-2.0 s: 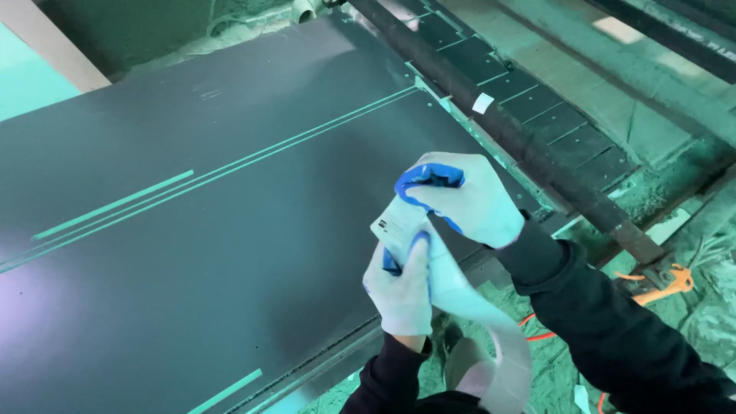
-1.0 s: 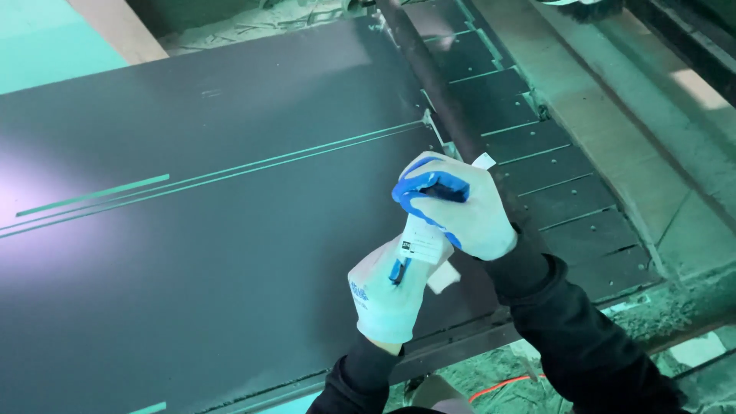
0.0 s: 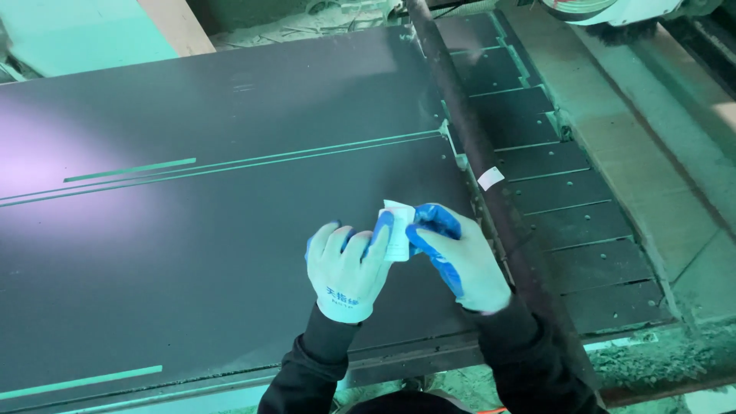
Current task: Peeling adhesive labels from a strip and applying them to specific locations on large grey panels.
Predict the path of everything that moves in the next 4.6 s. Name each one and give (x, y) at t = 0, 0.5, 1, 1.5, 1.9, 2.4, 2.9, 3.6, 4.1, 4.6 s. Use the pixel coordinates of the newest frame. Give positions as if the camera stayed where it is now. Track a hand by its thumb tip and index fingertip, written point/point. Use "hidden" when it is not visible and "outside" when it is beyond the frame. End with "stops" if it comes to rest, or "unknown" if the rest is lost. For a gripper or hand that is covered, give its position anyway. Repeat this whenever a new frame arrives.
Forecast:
long white label strip: (391, 239) (403, 261) (395, 265) (390, 273) (398, 275) (376, 259) (369, 259) (343, 219) hidden hidden
small white printed label: (398, 230) (406, 227) (418, 223) (419, 217) (421, 202) (458, 161) (506, 116) (573, 147) (598, 176) (541, 156)
left hand: (385, 234)/(388, 230) (386, 223)/(386, 225) (397, 234)/(393, 212) (399, 233)/(398, 216) (406, 229)/(401, 217) (383, 215)/(380, 204) (374, 202)/(367, 192) (344, 197)/(336, 190) unknown
right hand: (415, 235)/(408, 223) (438, 213)/(432, 219) (433, 209)/(429, 199) (427, 200)/(420, 181) (436, 189)/(430, 153) (479, 150)/(475, 108) (519, 99)/(506, 89) (580, 125)/(568, 124) (606, 159)/(594, 153) (551, 160)/(556, 144)

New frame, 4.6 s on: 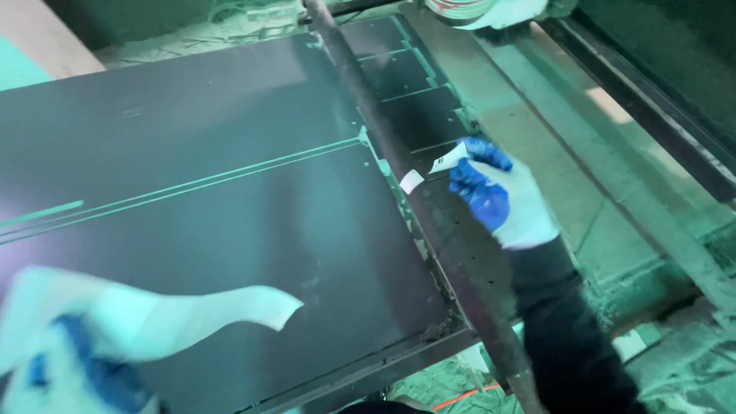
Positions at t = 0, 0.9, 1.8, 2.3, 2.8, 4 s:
long white label strip: hidden (327, 278) (314, 180) (308, 264) (333, 249) (322, 202)
small white printed label: (449, 159) (386, 178) (429, 172) (421, 181) (427, 161) (423, 82)
right hand: (457, 162)/(460, 145) (398, 192)/(384, 196) (451, 187)/(435, 178) (443, 194)/(425, 191) (445, 178)/(442, 172) (432, 88)/(434, 90)

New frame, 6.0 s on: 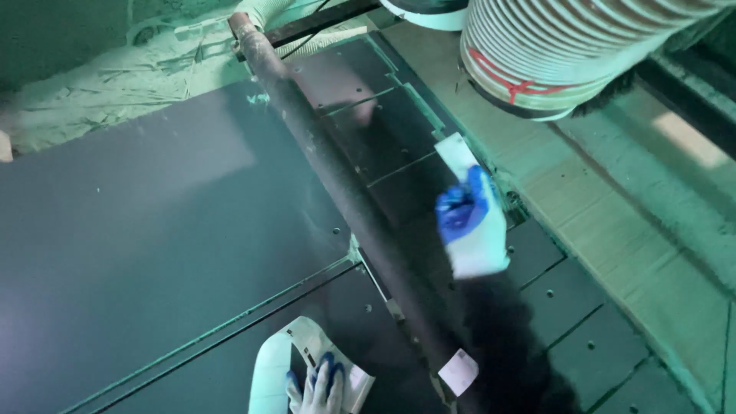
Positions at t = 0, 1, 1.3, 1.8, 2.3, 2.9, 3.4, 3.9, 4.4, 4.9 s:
long white label strip: (301, 339) (295, 338) (294, 337) (295, 337) (302, 326) (302, 383) hidden hidden hidden hidden
small white printed label: (457, 155) (407, 192) (406, 191) (406, 194) (407, 191) (408, 207) stops
left hand: (343, 389)/(342, 369) (333, 396)/(334, 366) (334, 394)/(334, 364) (332, 390)/(335, 367) (338, 383)/(340, 358) outside/(363, 411) outside unknown
right hand: (473, 173)/(475, 183) (417, 196)/(422, 196) (415, 197)/(425, 196) (417, 200)/(417, 177) (399, 206)/(400, 189) outside/(436, 398) unknown

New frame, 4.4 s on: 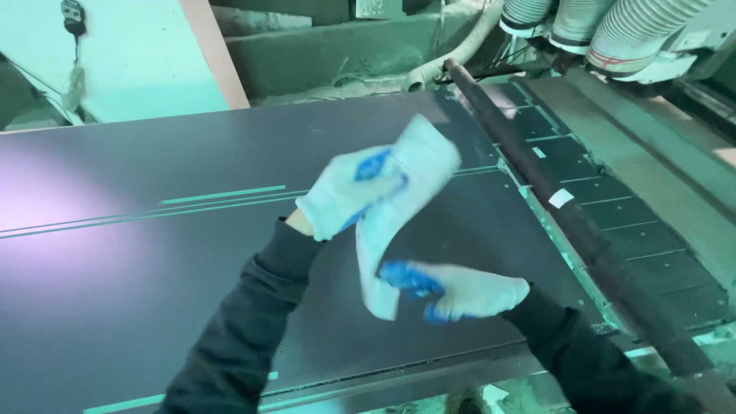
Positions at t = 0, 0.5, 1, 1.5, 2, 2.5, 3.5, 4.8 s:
long white label strip: (393, 207) (342, 254) (356, 269) (367, 280) (372, 286) (401, 296) (399, 290) (490, 252)
small white printed label: (431, 140) (423, 240) (418, 248) (428, 259) (435, 260) (444, 262) (418, 268) (543, 180)
small white printed label: (419, 170) (385, 244) (384, 254) (395, 264) (401, 270) (412, 275) hidden (506, 229)
left hand: (404, 183)/(403, 153) (360, 245)/(379, 215) (381, 248)/(392, 220) (401, 249)/(407, 227) (404, 253)/(412, 236) (416, 255)/(421, 240) (408, 265)/(406, 256) (488, 238)/(490, 196)
right hand: (414, 270)/(395, 267) (439, 232)/(433, 227) (425, 257)/(418, 243) (437, 262)/(431, 245) (432, 256)/(427, 251) (421, 255)/(416, 252) (419, 278)/(416, 272) (536, 213)/(530, 210)

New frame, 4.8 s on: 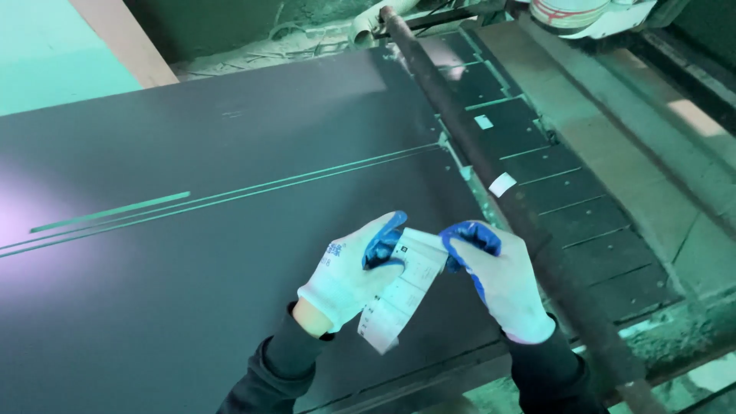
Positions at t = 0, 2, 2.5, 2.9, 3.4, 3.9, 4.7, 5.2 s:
long white label strip: (399, 293) hidden (398, 185) (397, 238) (357, 258) (336, 326) (470, 238) (462, 234)
small white printed label: (430, 240) hidden (439, 58) stops
small white printed label: (417, 262) hidden hidden hidden (377, 237) (380, 294) (511, 212) (520, 159)
right hand: (450, 241)/(443, 238) (441, 83)/(441, 65) (444, 75)/(450, 72) (465, 175)/(461, 168) (369, 260)/(392, 228) (390, 303)/(385, 286) (512, 221)/(506, 216) (523, 170)/(521, 166)

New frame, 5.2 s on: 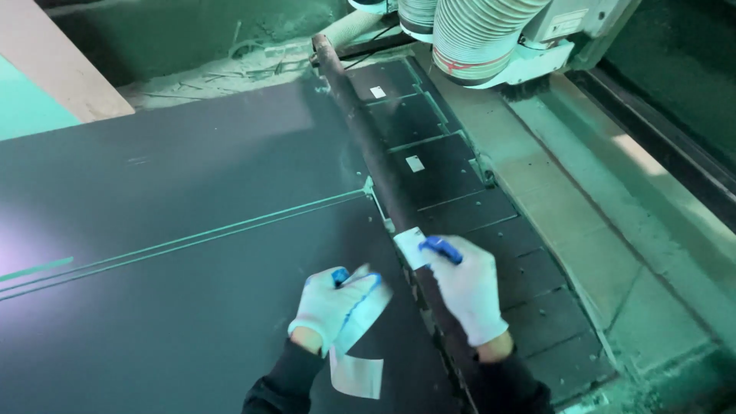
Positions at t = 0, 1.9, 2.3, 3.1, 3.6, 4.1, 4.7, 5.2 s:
long white label strip: (357, 328) hidden (340, 290) (351, 308) (372, 326) (377, 340) (375, 359) (382, 355)
small white printed label: (412, 247) (427, 123) (418, 122) stops
right hand: (426, 251)/(426, 244) (437, 138)/(430, 137) (428, 191)/(434, 176) (388, 309)/(395, 275) (408, 314)/(410, 276) (413, 321)/(410, 286) (409, 333)/(409, 310) (416, 330)/(413, 308)

